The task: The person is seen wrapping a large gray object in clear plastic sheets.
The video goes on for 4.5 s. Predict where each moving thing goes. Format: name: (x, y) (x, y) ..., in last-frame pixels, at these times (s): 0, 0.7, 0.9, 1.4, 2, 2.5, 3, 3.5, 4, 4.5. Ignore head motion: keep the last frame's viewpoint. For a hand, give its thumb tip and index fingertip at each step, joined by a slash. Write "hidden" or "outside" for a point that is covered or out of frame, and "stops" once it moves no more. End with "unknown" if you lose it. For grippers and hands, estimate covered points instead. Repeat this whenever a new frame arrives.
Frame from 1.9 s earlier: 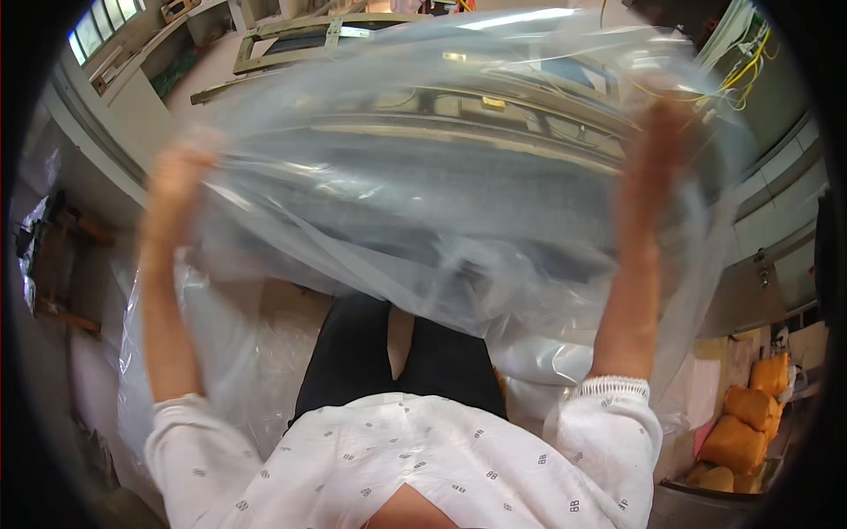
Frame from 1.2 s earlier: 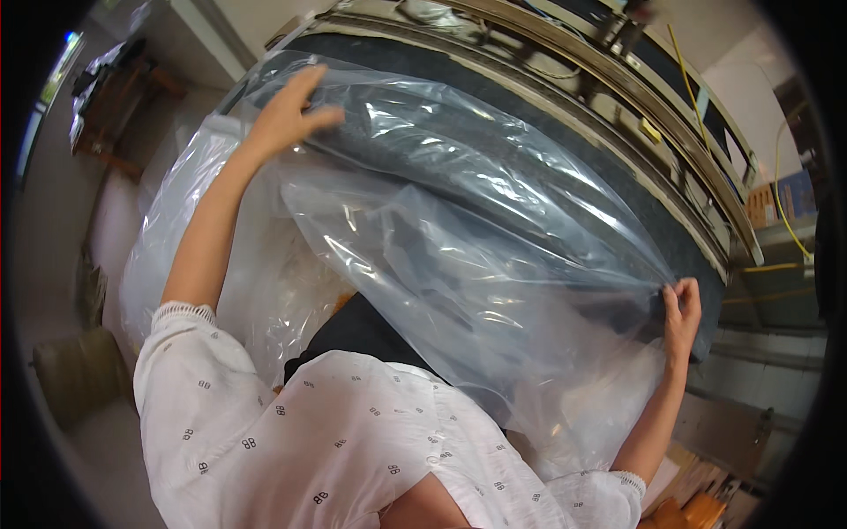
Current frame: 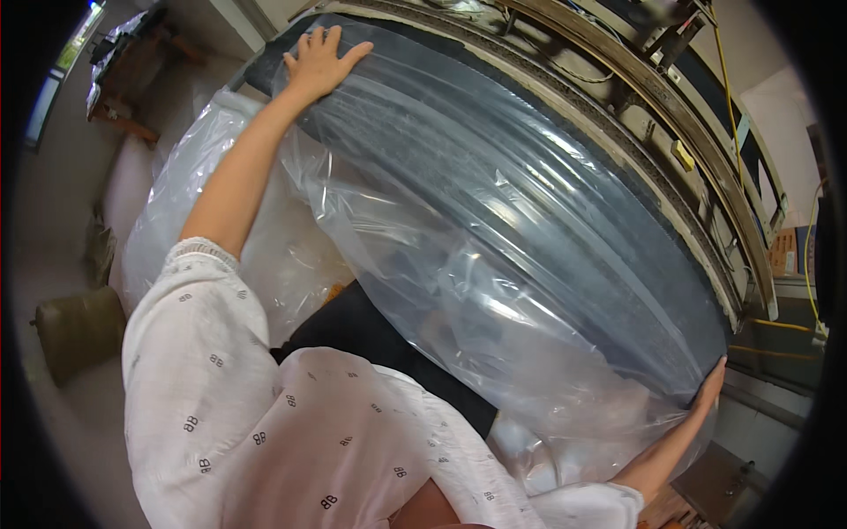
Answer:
clear plastic sheet: (496, 245) (518, 199) (537, 200) (546, 185) (553, 149) stops
clear plastic sheet: hidden (185, 214) (192, 211) (199, 211) (168, 254) (149, 267) (255, 323) (559, 468) (502, 445) (446, 327)
left hand: (367, 53)/(335, 26) (262, 121)/(256, 123) (275, 133)/(257, 134) (206, 163)/(209, 156) (261, 420)/(266, 397) (205, 232)/(207, 216) outside (588, 320)/(589, 303) (494, 350)/(566, 288) (274, 191)/(278, 185)
right hand: (724, 356)/(720, 355) (660, 276)/(674, 251) (669, 286)/(682, 261) (675, 275)/(688, 252) (216, 197)/(229, 167) (215, 434)/(196, 432) (463, 366)/(462, 312) outside (675, 475)/(675, 464) (671, 303)/(669, 322)

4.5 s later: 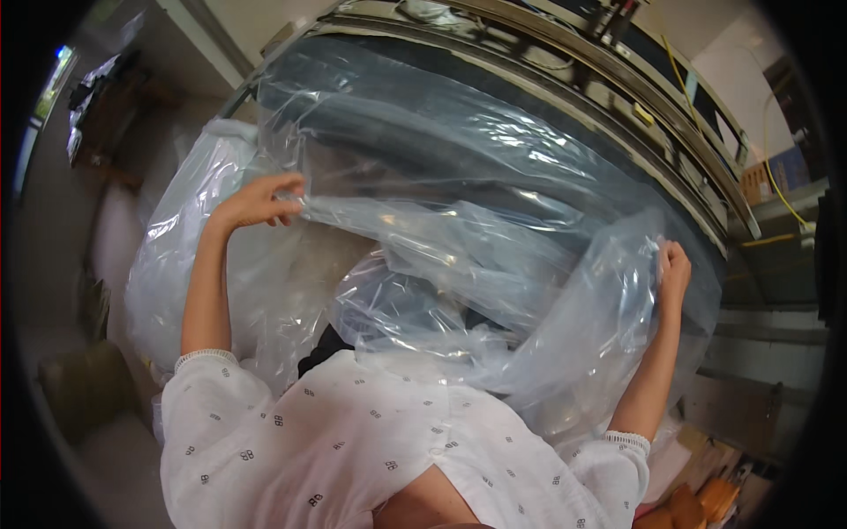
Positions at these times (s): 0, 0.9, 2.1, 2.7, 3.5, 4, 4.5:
clear plastic sheet: (476, 291) (525, 290) (479, 280) (473, 265) (423, 219) (429, 206) (436, 225)
left hand: (297, 193)/(298, 189) (577, 396)/(564, 355) (381, 209)/(402, 229) (355, 131)/(367, 137) (310, 46)/(307, 49) (318, 42)/(311, 40) (291, 39)/(290, 42)
right hand: (663, 240)/(666, 258) (654, 230)/(653, 243) (664, 236)/(664, 254) (663, 239)/(665, 259) (617, 343)/(614, 342) (611, 375)/(611, 370) (639, 375)/(635, 378)

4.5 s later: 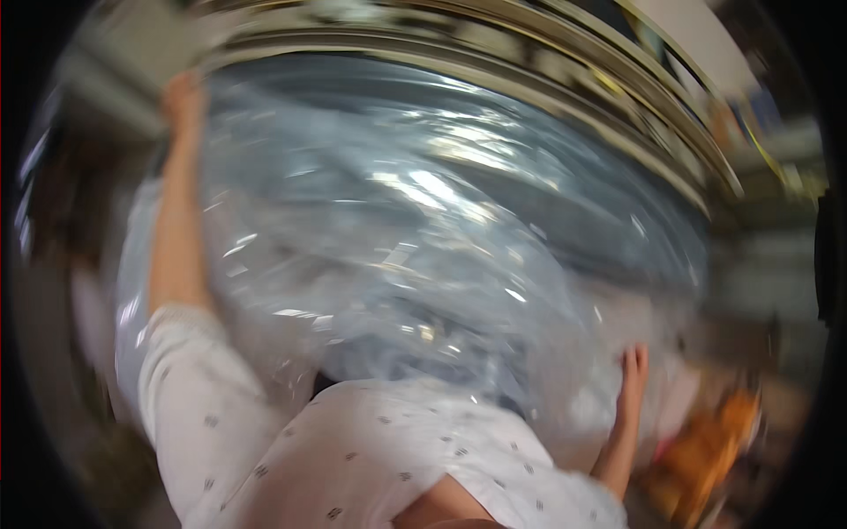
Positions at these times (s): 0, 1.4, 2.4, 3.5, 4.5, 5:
clear plastic sheet: (397, 264) (491, 228) (461, 195) (504, 262) (496, 345) (506, 361)
left hand: (190, 80)/(190, 82) (176, 74)/(174, 75) (246, 41)/(239, 49) (171, 52)/(162, 42) unknown
right hand: (632, 347)/(629, 348) (742, 204)/(743, 201) (696, 192)/(704, 201) (694, 243)/(689, 251) (594, 307)/(593, 300) (608, 466)/(611, 465)

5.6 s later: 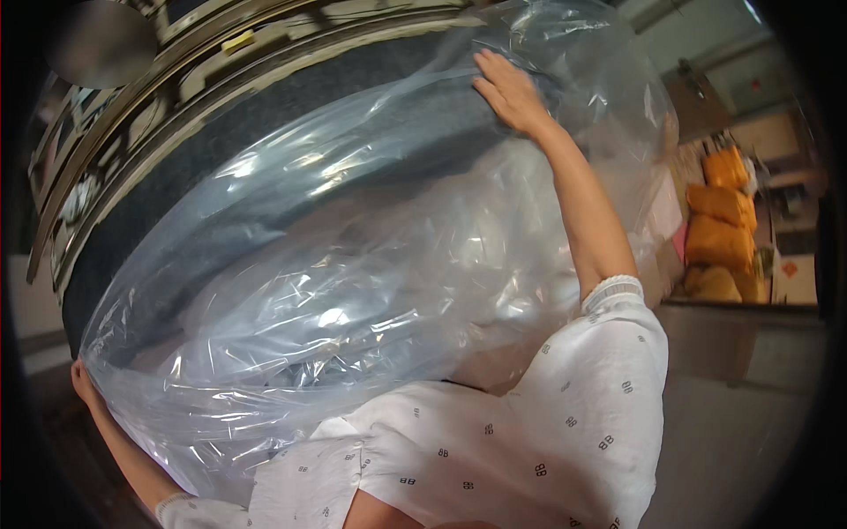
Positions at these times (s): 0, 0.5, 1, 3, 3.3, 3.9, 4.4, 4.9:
clear plastic sheet: (364, 258) (250, 317) (216, 372) (274, 263) (275, 275) (228, 274) (248, 244) (246, 245)
left hand: (76, 360)/(78, 361) (79, 315)/(80, 317) (71, 309)/(74, 310) (77, 389)/(74, 384) (102, 486)/(96, 478) (49, 386)/(47, 378) (56, 290)/(58, 286) (54, 303)/(58, 303)
right hand: (484, 65)/(479, 52) (502, 40)/(518, 46) (270, 390)/(256, 376) (391, 45)/(396, 43) (345, 71)/(361, 67) outside (450, 12)/(453, 13) (454, 10)/(472, 12)

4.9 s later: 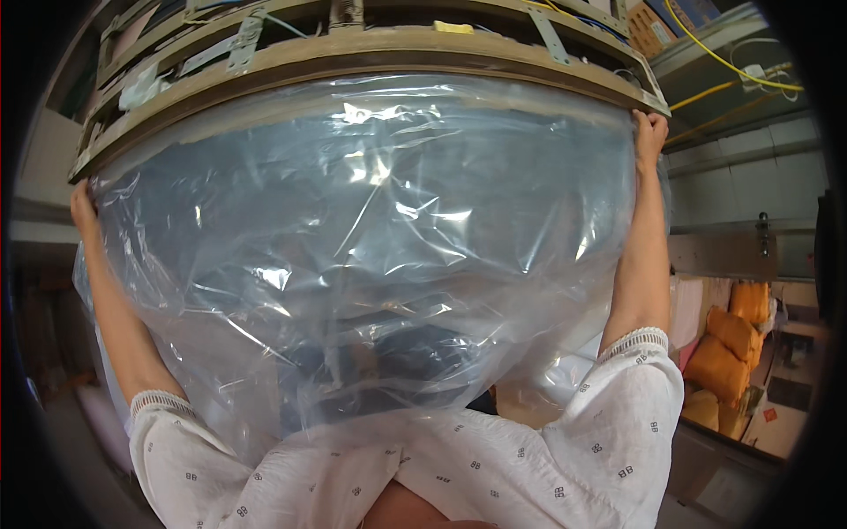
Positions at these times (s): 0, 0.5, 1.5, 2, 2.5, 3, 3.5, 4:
clear plastic sheet: (371, 245) (387, 239) (465, 347) (395, 327) (517, 356) (436, 297) (326, 324) (312, 297)
left hand: (85, 177)/(89, 179) (80, 185)/(82, 185) (247, 304)/(248, 296) unknown
right hand: (636, 110)/(647, 120) (638, 122)/(638, 133) (601, 272)/(594, 261) (594, 337)/(597, 331) (773, 277)/(765, 270) (634, 168)/(642, 160) (591, 132)/(584, 135) (253, 379)/(272, 357)

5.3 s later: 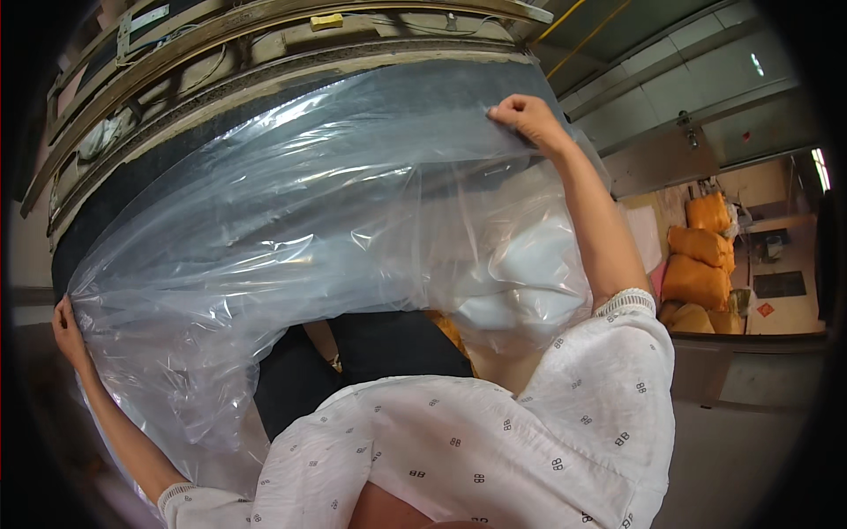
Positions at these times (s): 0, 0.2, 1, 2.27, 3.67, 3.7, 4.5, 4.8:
clear plastic sheet: (331, 225) (322, 217) (328, 258) (296, 187) (309, 290) (309, 291) (405, 257) (409, 246)
left hand: (63, 301)/(62, 298) (64, 313)/(61, 306) (104, 466)/(97, 456) (60, 211)/(60, 219) unknown
right hand: (491, 111)/(501, 114) (477, 71)/(485, 74) (440, 73)/(443, 70) (503, 43)/(520, 47) (406, 141)/(400, 133) (410, 143)/(404, 134) (439, 171)/(428, 138) (470, 159)/(440, 132)

